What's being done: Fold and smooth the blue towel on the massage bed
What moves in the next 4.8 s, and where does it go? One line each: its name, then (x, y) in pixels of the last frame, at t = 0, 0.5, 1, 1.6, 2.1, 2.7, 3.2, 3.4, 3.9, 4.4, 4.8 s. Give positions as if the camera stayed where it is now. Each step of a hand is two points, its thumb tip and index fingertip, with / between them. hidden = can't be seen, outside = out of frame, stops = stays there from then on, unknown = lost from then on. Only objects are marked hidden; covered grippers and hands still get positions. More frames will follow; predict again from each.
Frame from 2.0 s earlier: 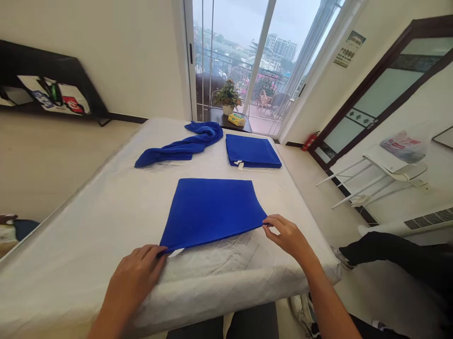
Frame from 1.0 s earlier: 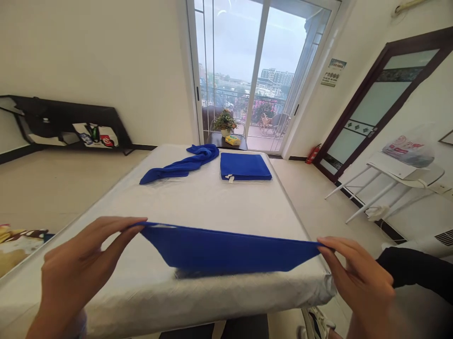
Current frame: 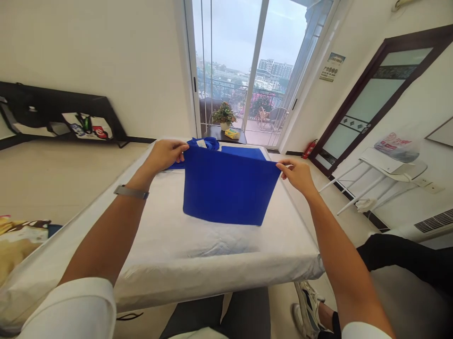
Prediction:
folded blue towel: (228, 187) (215, 196) (215, 204) (215, 209) (215, 208) (208, 192) (217, 183) (221, 210) stops
left hand: (190, 146)/(189, 150) (179, 208)/(180, 212) (177, 228)/(175, 228) (189, 182)/(186, 183) (190, 186)/(190, 185) (169, 168)/(168, 168) (155, 156)/(146, 151) (182, 168)/(178, 168) (198, 182)/(196, 182) (201, 181)/(204, 178) (243, 190)/(241, 183)
right hand: (276, 162)/(278, 165) (252, 213)/(252, 214) (253, 228)/(251, 229) (249, 185)/(250, 188) (244, 180)/(247, 183) (269, 172)/(273, 173) (309, 171)/(315, 171) (278, 176)/(281, 177) (251, 183)/(253, 184) (245, 185)/(246, 181) (244, 189)/(246, 183)

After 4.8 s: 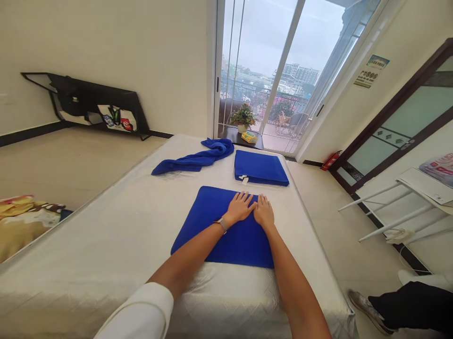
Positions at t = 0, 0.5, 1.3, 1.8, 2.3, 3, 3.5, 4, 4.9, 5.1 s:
left hand: (254, 205)/(253, 196) (219, 198)/(212, 188) (236, 205)/(229, 195) (217, 202)/(207, 191) (257, 223)/(253, 210) (216, 221)/(205, 205) (243, 240)/(242, 222) unknown
right hand: (256, 204)/(259, 196) (255, 205)/(260, 197) (255, 207)/(260, 199) (253, 217)/(260, 208) (256, 219)/(261, 210) (253, 234)/(259, 222) (255, 236)/(261, 223) (255, 245)/(260, 230) (255, 252)/(260, 236) (260, 259)/(259, 243)

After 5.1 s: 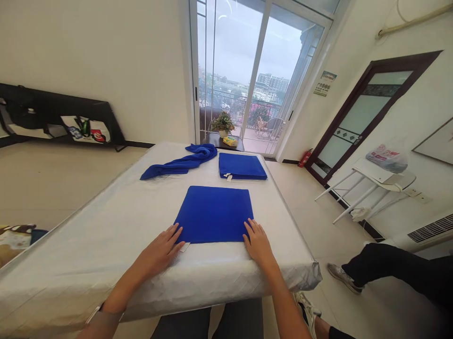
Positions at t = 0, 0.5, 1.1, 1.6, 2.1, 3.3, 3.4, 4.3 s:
folded blue towel: (215, 214) (215, 214) (209, 203) (214, 215) (223, 192) (217, 212) stops
left hand: (184, 243)/(185, 228) (185, 242)/(187, 242) (181, 234)/(180, 233) (145, 202)/(147, 194) (181, 156)/(182, 152) (179, 233)/(177, 233) (179, 233)/(177, 233) (251, 226)/(252, 217)
right hand: (246, 233)/(245, 222) (252, 236)/(250, 237) (250, 204)/(248, 204) (278, 198)/(274, 194) (270, 171)/(273, 172) (255, 237)/(253, 238) (254, 237)/(253, 239) (243, 226)/(245, 214)

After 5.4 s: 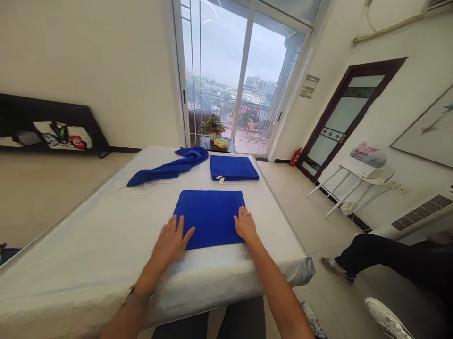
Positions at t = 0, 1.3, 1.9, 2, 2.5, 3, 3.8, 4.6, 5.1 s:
right hand: (235, 216)/(240, 207) (234, 207)/(239, 200) (235, 207)/(239, 200) (235, 207)/(239, 200) (232, 196)/(236, 190) (232, 197)/(236, 191) (234, 198)/(236, 191) (235, 206)/(238, 198) (235, 205)/(238, 198)

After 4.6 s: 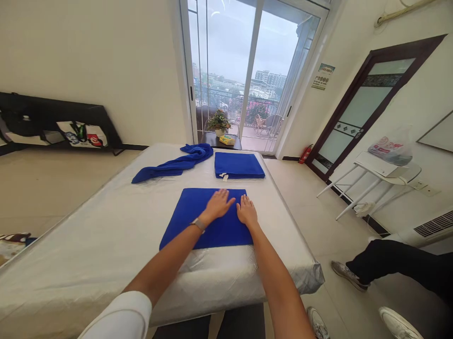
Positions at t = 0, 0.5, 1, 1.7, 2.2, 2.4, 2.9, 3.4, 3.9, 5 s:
left hand: (232, 200)/(226, 192) (206, 211)/(201, 200) (194, 211)/(185, 201) (233, 232)/(232, 217) (186, 236)/(180, 220) (179, 239)/(171, 223) (179, 242)/(173, 224) (187, 240)/(182, 222) (228, 238)/(227, 222) (193, 246)/(184, 227)
right hand: (238, 205)/(242, 197) (238, 204)/(242, 196) (237, 215)/(239, 205) (239, 225)/(244, 214) (239, 225)/(244, 214) (239, 225)/(244, 214) (239, 228)/(242, 218) (238, 237)/(244, 225) (239, 236)/(244, 224) (236, 222)/(243, 212)

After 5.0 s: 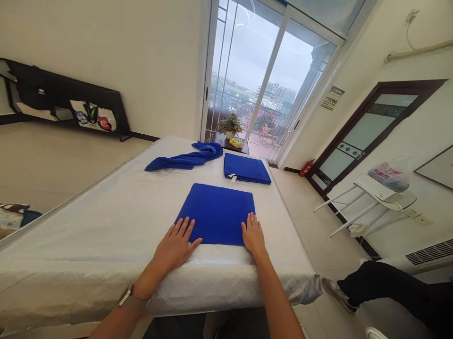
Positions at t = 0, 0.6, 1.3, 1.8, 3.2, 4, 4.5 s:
left hand: (200, 240)/(192, 220) (237, 225)/(236, 212) (196, 225)/(196, 209) unknown
right hand: (243, 222)/(249, 214) (245, 223)/(249, 214) (244, 220)/(248, 212) (244, 216)/(249, 209) (242, 198)/(247, 193) (244, 201)/(246, 193) (242, 203)/(246, 196)

